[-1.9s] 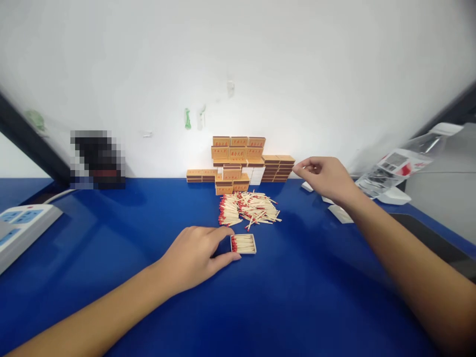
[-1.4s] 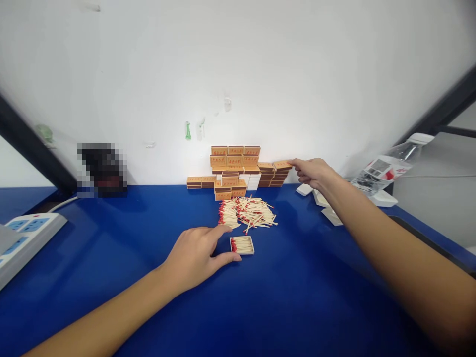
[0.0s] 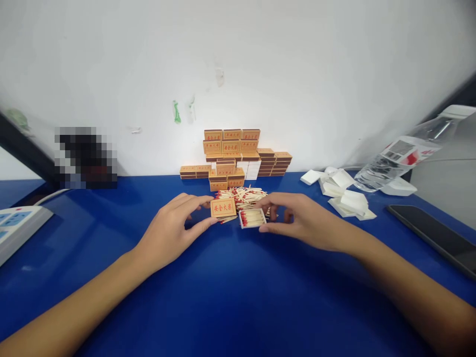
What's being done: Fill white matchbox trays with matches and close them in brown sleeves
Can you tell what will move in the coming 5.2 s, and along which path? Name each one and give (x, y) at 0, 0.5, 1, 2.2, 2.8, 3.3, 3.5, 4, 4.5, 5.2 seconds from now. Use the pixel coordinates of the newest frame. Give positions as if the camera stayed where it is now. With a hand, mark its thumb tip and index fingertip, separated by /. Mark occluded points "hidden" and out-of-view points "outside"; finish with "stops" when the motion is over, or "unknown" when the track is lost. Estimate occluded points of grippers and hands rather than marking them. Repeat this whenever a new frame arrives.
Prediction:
brown matchbox sleeve: (223, 208) (226, 215) (227, 217) (228, 212) (228, 205) (182, 165) (187, 162) (202, 165) stops
left hand: (215, 219)/(215, 200) (217, 224)/(219, 204) (219, 226)/(220, 206) (219, 220)/(218, 204) (218, 216)/(215, 200) (179, 171)/(174, 166) (184, 165)/(180, 160) (199, 167)/(197, 165) (212, 220)/(206, 220) (207, 222)/(204, 220)
right hand: (258, 230)/(253, 215) (261, 222)/(252, 205) (261, 223)/(253, 207) (256, 217)/(256, 205) (245, 233)/(249, 186) (246, 232)/(237, 205) (246, 236)/(235, 221) (251, 230)/(244, 234) (281, 181)/(278, 182) (301, 180)/(312, 176)

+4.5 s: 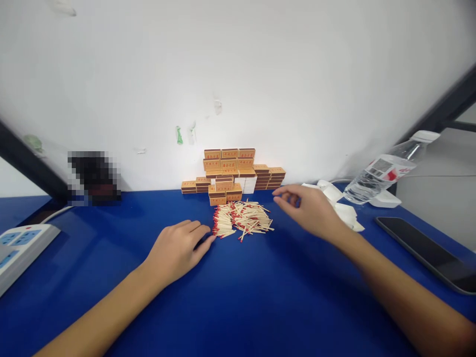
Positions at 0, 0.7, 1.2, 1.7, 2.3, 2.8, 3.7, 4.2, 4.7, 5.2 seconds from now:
white matchbox tray: (304, 192) (303, 191) (294, 204) (229, 272) (220, 267) (216, 263) (214, 261) (227, 259) stops
bunch of red-tipped matches: hidden hidden hidden hidden hidden (225, 225) (225, 228) (233, 235) (227, 257) (228, 259)
left hand: (214, 236)/(209, 235) (210, 239)/(206, 236) (211, 240)/(207, 237) (236, 299)/(235, 244) (216, 276)/(211, 258) (214, 271)/(204, 263) (214, 268)/(206, 259) (226, 269)/(219, 255) (227, 268)/(221, 254) (227, 269)/(220, 251)
right hand: (277, 199)/(275, 199) (297, 195)/(307, 190) (287, 202)/(282, 198) (243, 300)/(232, 271) (235, 236)/(236, 232) (226, 233)/(232, 228) (234, 233)/(242, 233) (242, 237)/(255, 240) (231, 259)/(232, 257) (236, 259)/(234, 262)

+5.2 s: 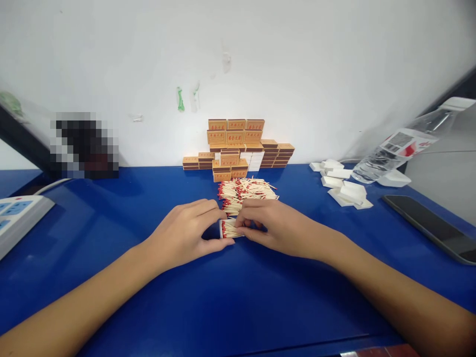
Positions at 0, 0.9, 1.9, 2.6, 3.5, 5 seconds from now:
white matchbox tray: (232, 229) (227, 214) (233, 227) (232, 233) (233, 230) (234, 236)
bunch of red-tipped matches: (232, 229) (228, 217) (233, 232) (232, 238) (233, 234) hidden
left hand: (231, 238)/(224, 221) (226, 223)/(220, 207) (231, 236)/(228, 220) (232, 242)/(222, 230) (231, 240)/(224, 225) (235, 245)/(226, 234)
right hand: (241, 229)/(239, 232) (247, 213)/(240, 213) (252, 197)/(241, 189) (239, 209)/(248, 215) (247, 211)/(245, 214) (236, 232)/(236, 236)

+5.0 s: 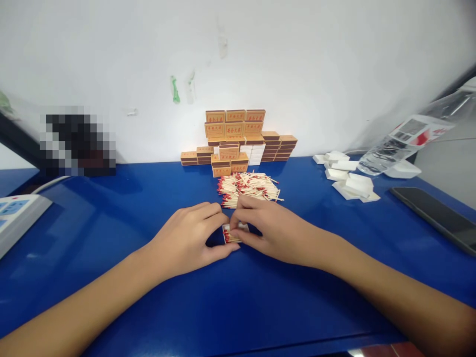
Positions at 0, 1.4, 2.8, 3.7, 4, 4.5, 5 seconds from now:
red-tipped match: hidden (267, 216) (245, 212) (243, 213) (233, 228) hidden hidden
right hand: (236, 229)/(236, 233) (272, 215)/(277, 218) (245, 215)/(251, 216) (247, 213)/(251, 219) (240, 225)/(241, 227) (247, 226)/(249, 230) (242, 224)/(245, 228)

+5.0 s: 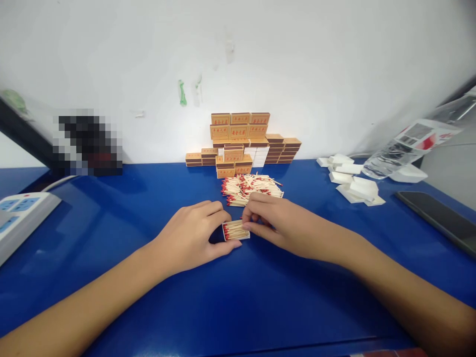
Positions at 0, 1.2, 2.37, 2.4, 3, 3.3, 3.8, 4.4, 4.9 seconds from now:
red-tipped match: hidden (249, 216) (247, 215) (247, 215) (234, 230) hidden hidden hidden hidden
red-tipped match: hidden hidden hidden hidden hidden hidden (271, 219) (239, 230) hidden
right hand: (246, 225)/(249, 228) (254, 213)/(258, 216) (252, 214)/(256, 219) (250, 214)/(254, 219) (233, 232)/(237, 233) (241, 224)/(241, 228) (274, 217)/(276, 218) (248, 227)/(248, 232) (245, 214)/(246, 217)

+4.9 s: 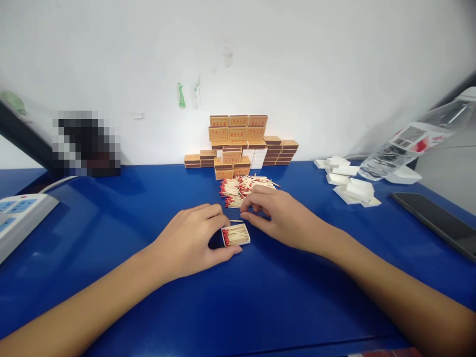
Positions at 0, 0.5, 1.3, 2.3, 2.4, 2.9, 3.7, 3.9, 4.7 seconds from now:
red-tipped match: hidden hidden (244, 212) (231, 229) (231, 229) hidden hidden hidden hidden
right hand: (243, 216)/(243, 218) (241, 221)/(247, 226) (248, 209)/(255, 213) (240, 228)/(243, 232) (240, 227)/(243, 231) (239, 225)/(242, 229) (239, 234)/(235, 240) (241, 233)/(237, 239) (241, 235)/(240, 240)

